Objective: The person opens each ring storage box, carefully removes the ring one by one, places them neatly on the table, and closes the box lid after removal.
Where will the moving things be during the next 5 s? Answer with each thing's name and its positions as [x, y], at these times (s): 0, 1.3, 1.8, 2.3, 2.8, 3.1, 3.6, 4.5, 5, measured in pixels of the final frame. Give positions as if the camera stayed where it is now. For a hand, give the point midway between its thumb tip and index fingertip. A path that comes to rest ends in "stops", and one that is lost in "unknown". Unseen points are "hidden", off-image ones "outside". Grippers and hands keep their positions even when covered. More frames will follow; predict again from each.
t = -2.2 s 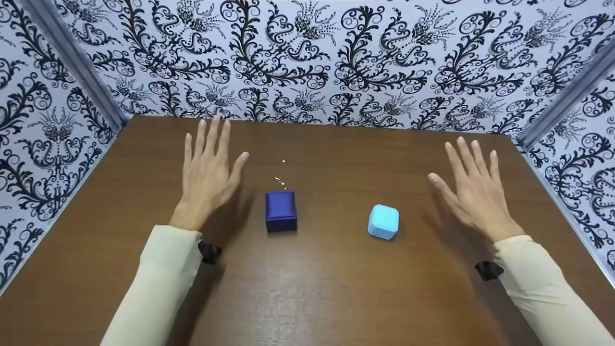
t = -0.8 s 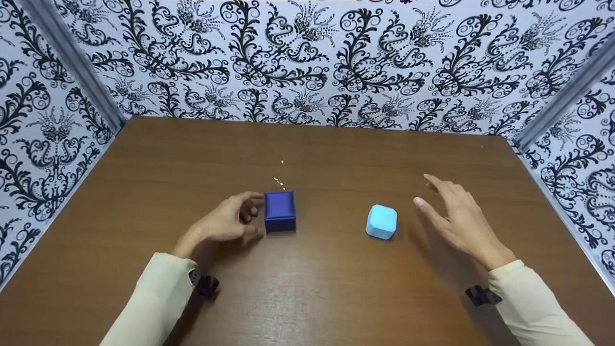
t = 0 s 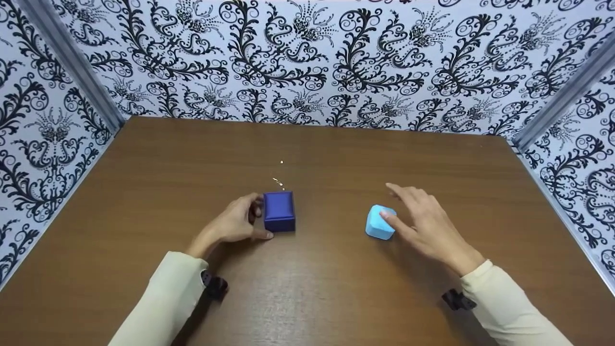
right hand: [387, 203] [310, 211] [298, 212] [290, 210] [290, 210] [291, 209] [289, 206] [287, 200] [286, 197]

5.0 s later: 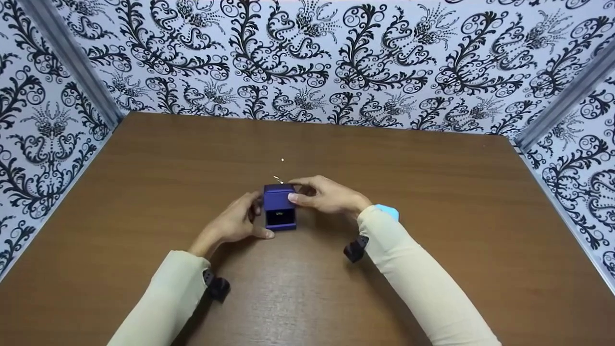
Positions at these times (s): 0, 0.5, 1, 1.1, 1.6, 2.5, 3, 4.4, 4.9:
right hand: [287, 195] [288, 191] [290, 188] [290, 190] [290, 187] [303, 189] [297, 212] [284, 218] [284, 220]

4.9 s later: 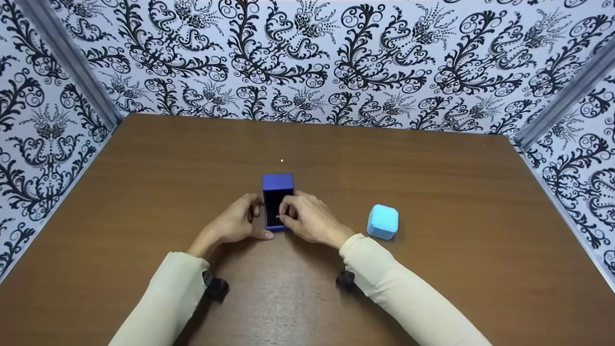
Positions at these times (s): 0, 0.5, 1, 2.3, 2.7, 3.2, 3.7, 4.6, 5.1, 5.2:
gold ring: [279, 216] [280, 217] [280, 219] [289, 230] [288, 250] stops
right hand: [284, 220] [284, 221] [285, 223] [296, 235] [295, 253] [294, 260] [293, 259] [298, 206] [296, 185] [295, 184]

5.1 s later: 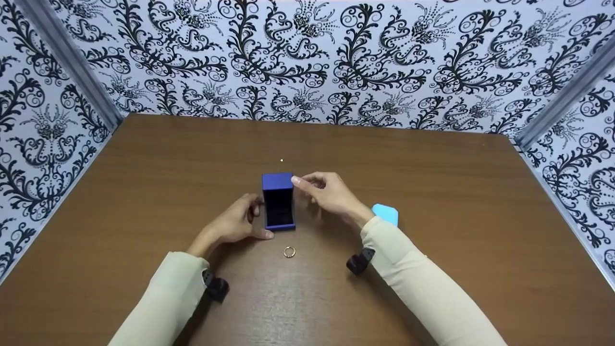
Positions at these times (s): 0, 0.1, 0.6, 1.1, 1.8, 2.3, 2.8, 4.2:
right hand: [296, 185] [295, 184] [292, 187] [287, 190] [286, 190] [288, 189] [290, 191] [291, 205]

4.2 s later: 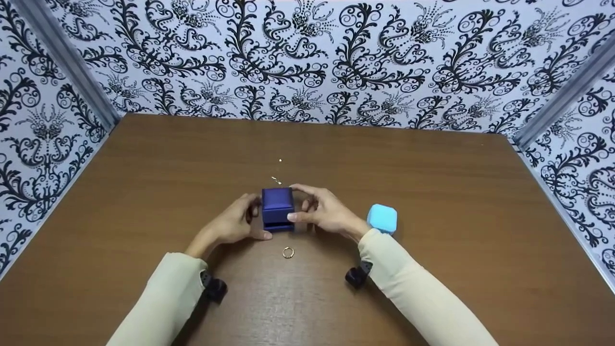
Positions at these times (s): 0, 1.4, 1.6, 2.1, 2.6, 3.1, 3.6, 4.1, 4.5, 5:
left hand: [270, 222] [270, 221] [269, 216] [300, 205] [357, 221] [375, 221] [381, 223] [382, 222] [383, 219] [383, 216]
right hand: [290, 206] [347, 205] [369, 206] [388, 226] [387, 231] stops

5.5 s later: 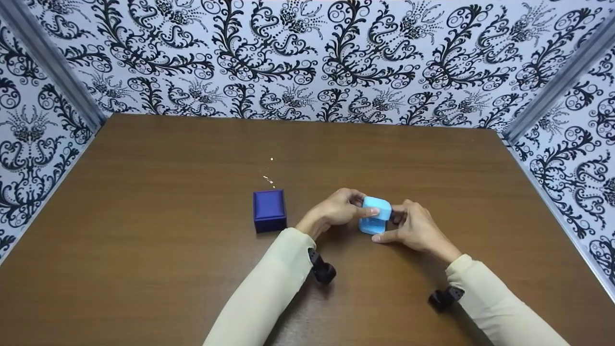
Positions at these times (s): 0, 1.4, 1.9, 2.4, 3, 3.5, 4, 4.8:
thin silvery ring: hidden [373, 225] [373, 225] [373, 225] [374, 224] [374, 224] [373, 222] [367, 252]
left hand: [375, 210] [375, 203] [365, 206] [373, 224] [375, 227] [375, 226] [375, 225] [367, 254]

